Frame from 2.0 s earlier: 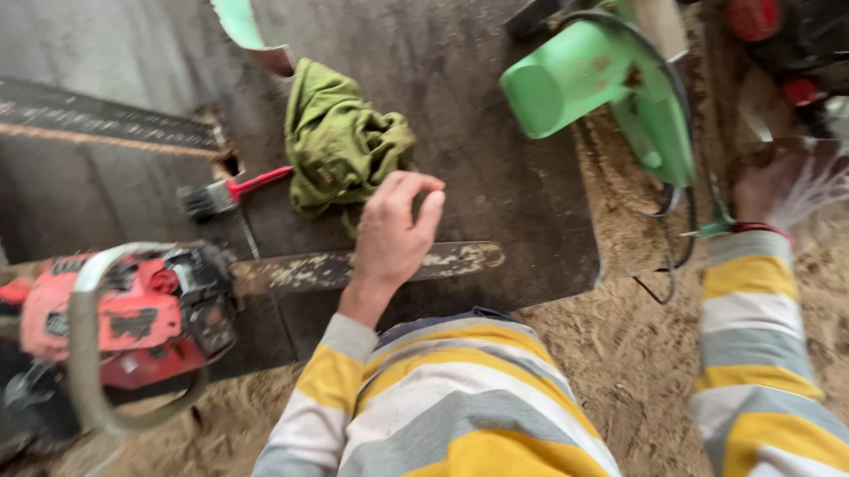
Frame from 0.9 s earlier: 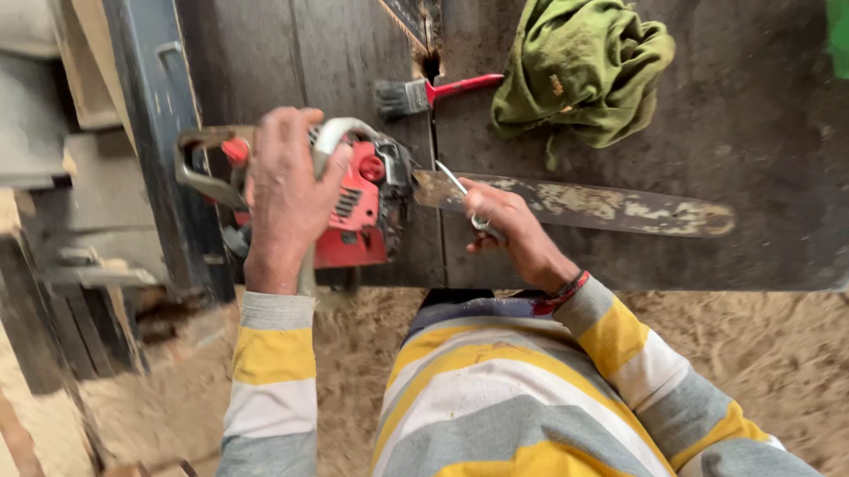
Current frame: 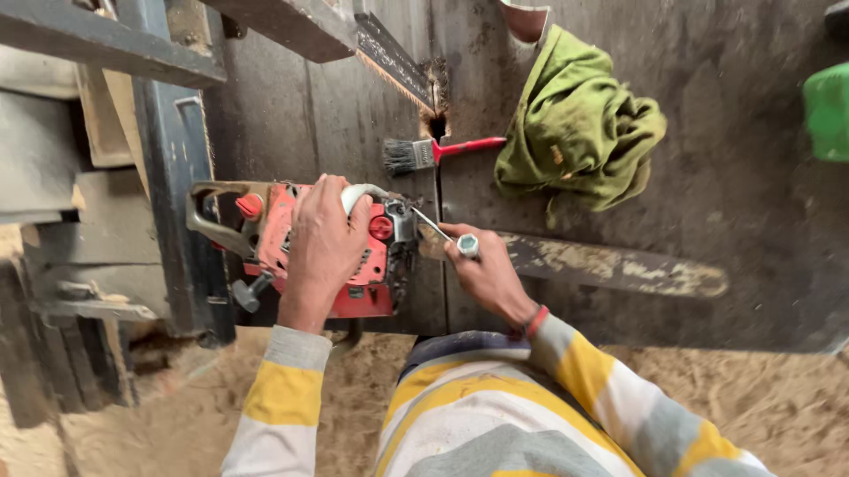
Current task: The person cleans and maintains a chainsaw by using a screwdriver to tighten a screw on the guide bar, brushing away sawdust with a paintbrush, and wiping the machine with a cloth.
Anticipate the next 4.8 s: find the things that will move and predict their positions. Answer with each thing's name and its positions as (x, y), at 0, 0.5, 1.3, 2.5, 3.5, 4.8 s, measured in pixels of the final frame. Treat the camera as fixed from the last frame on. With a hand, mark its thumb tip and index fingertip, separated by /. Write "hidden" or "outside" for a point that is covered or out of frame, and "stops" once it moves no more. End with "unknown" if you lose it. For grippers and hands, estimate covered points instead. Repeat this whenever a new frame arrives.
red chainsaw with worn guide bar: (382, 252) (392, 247) (377, 245) (374, 263) (376, 275) (371, 278)
metal socket wrench screwdriver: (443, 232) (445, 220) (441, 226) (441, 257) (445, 257) (447, 246)
right hand: (449, 246)/(438, 229) (452, 235)/(441, 220) (446, 240)/(435, 224) (443, 270)/(436, 247) (444, 279)/(439, 253) (445, 255)/(436, 233)

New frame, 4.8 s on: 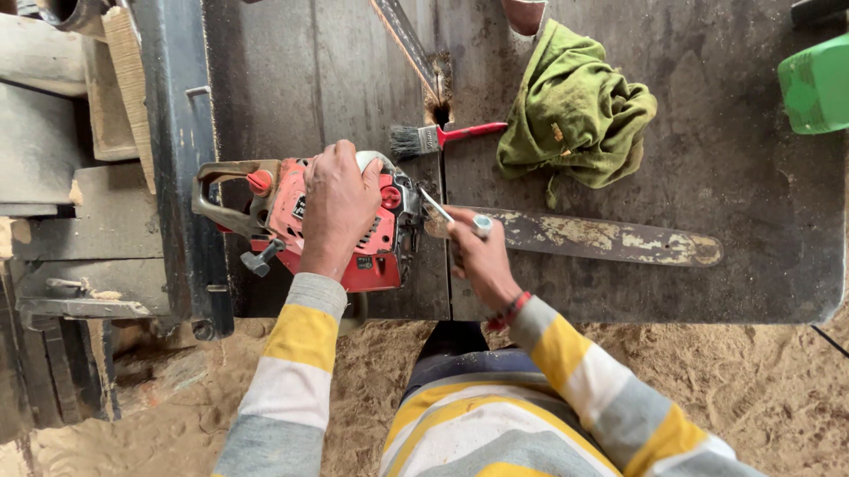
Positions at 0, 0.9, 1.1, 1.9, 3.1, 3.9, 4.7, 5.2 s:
metal socket wrench screwdriver: (452, 219) (455, 253) (453, 223) (451, 247) (449, 209) (451, 234) (440, 232) (436, 233)
left hand: (381, 162)/(355, 160) (381, 161)/(357, 158) (380, 160)/(353, 160) (382, 160)/(356, 159) (384, 162)/(360, 158) (386, 161)/(362, 159) (390, 152)/(367, 148) (393, 147)/(373, 143)
right hand: (451, 226)/(441, 208) (461, 263)/(451, 250) (459, 233)/(452, 219) (454, 258)/(448, 238) (466, 231)/(449, 203) (482, 272)/(451, 227) (475, 270)/(431, 227) (475, 266)/(430, 227)

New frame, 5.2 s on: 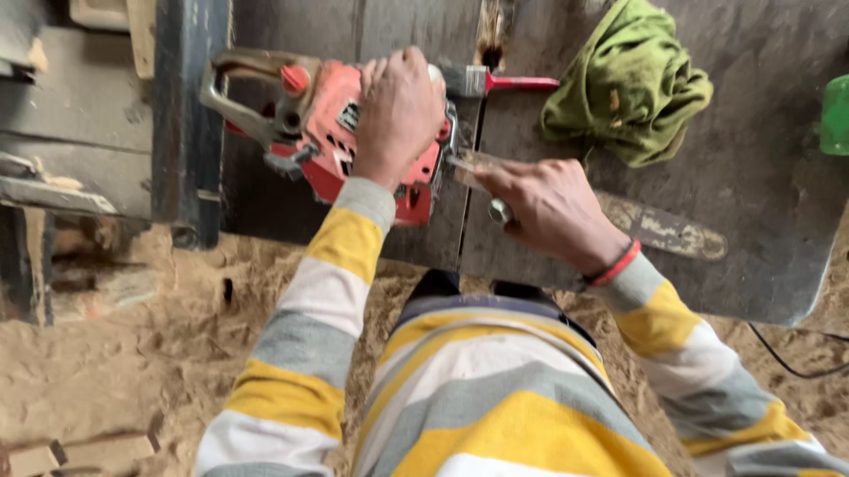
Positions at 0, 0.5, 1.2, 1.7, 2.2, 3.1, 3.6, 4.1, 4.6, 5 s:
metal socket wrench screwdriver: (480, 178) (480, 174) (482, 165) (481, 160) (477, 156) (478, 159) (490, 140) (478, 129) (466, 188) (492, 149)
right hand: (512, 219)/(477, 170) (506, 221)/(479, 171) (510, 200)/(481, 158) (511, 185)/(472, 151) (519, 186)/(470, 148) (503, 201)/(475, 152) (502, 145)/(496, 139) (489, 131)/(477, 126) (470, 187)/(473, 181) (516, 150)/(484, 146)

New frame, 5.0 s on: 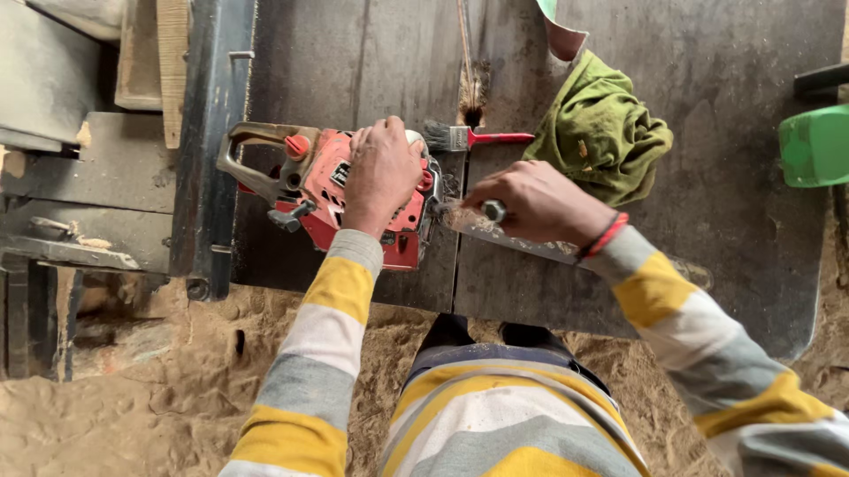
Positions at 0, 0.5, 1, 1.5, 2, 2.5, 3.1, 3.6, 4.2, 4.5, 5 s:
metal socket wrench screwdriver: (471, 205) (477, 232) (485, 216) (476, 219) (476, 227) (483, 228) (485, 225) (481, 223) (460, 221) (457, 226) (470, 217)
right hand: (492, 206)/(464, 204) (482, 235)/(472, 228) (492, 219)/(484, 209) (482, 215)/(484, 220) (488, 225)/(485, 232) (496, 225)/(494, 229) (496, 218)/(494, 229) (489, 230)/(489, 215) (475, 239)/(463, 222) (476, 251)/(458, 223) (499, 234)/(474, 211)

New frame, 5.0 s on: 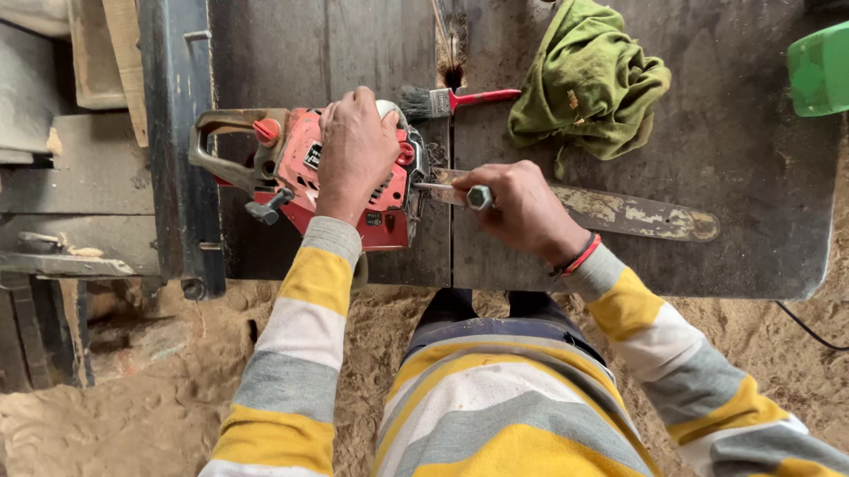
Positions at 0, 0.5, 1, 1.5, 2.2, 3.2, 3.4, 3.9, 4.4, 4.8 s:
red chainsaw with worn guide bar: (399, 179) (401, 178) (401, 177) (401, 178) (399, 177) (402, 177) (404, 177) (419, 176) (415, 183) (415, 181)
metal socket wrench screwdriver: (452, 191) (446, 200) (448, 197) (465, 194) (477, 195) (495, 199) (504, 216) (471, 227) (482, 208) (484, 212)
left hand: (396, 115)/(373, 109) (398, 113)/(373, 105) (397, 113)/(373, 106) (397, 114)/(373, 106) (394, 112)/(369, 105) (395, 110)/(371, 105) (395, 109)/(369, 106) (411, 103)/(383, 102) (408, 108)/(379, 112) (404, 104)/(375, 112)
right hand: (485, 206)/(455, 184) (472, 222)/(449, 201) (476, 215)/(455, 198) (484, 208)/(467, 192) (484, 192)/(478, 201) (505, 200)/(496, 200) (512, 221)/(504, 210) (473, 233)/(469, 222) (483, 215)/(479, 206) (487, 216)/(482, 209)

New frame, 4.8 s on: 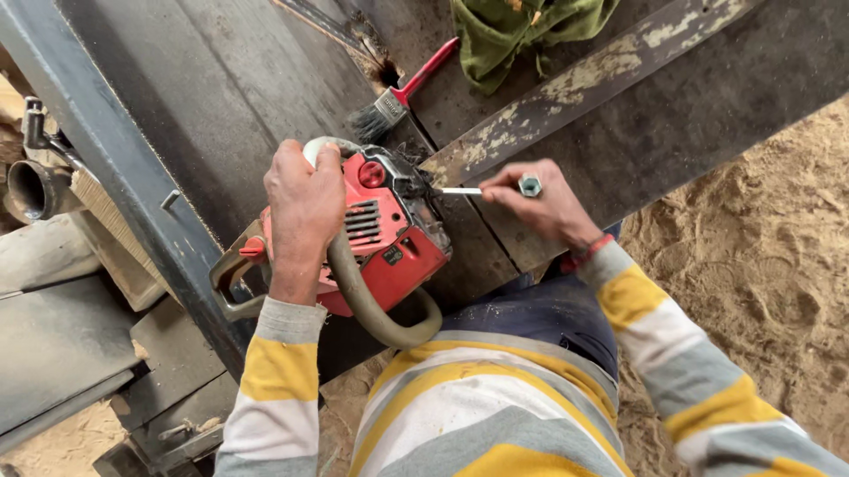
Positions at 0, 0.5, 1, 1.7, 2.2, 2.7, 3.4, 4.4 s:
red chainsaw with worn guide bar: (389, 205) (384, 204) (387, 203) (385, 203) (389, 206) (389, 203) (380, 200) (361, 196)
metal socket wrench screwdriver: (487, 191) (496, 186) (492, 197) (471, 211) (465, 229) (560, 139) (536, 151) (462, 206)
left hand: (328, 143)/(312, 167) (322, 142)/(304, 164) (325, 138)/(305, 153) (325, 139)/(306, 162) (328, 143)/(310, 157) (328, 142)/(311, 158) (384, 268)/(328, 237) (235, 142)/(236, 127)
right hand: (492, 193)/(484, 189) (508, 183)/(499, 182) (496, 196)/(493, 195) (470, 210)/(467, 201) (483, 252)/(467, 222) (555, 157)/(555, 171) (541, 167)/(538, 175) (472, 208)/(464, 215)

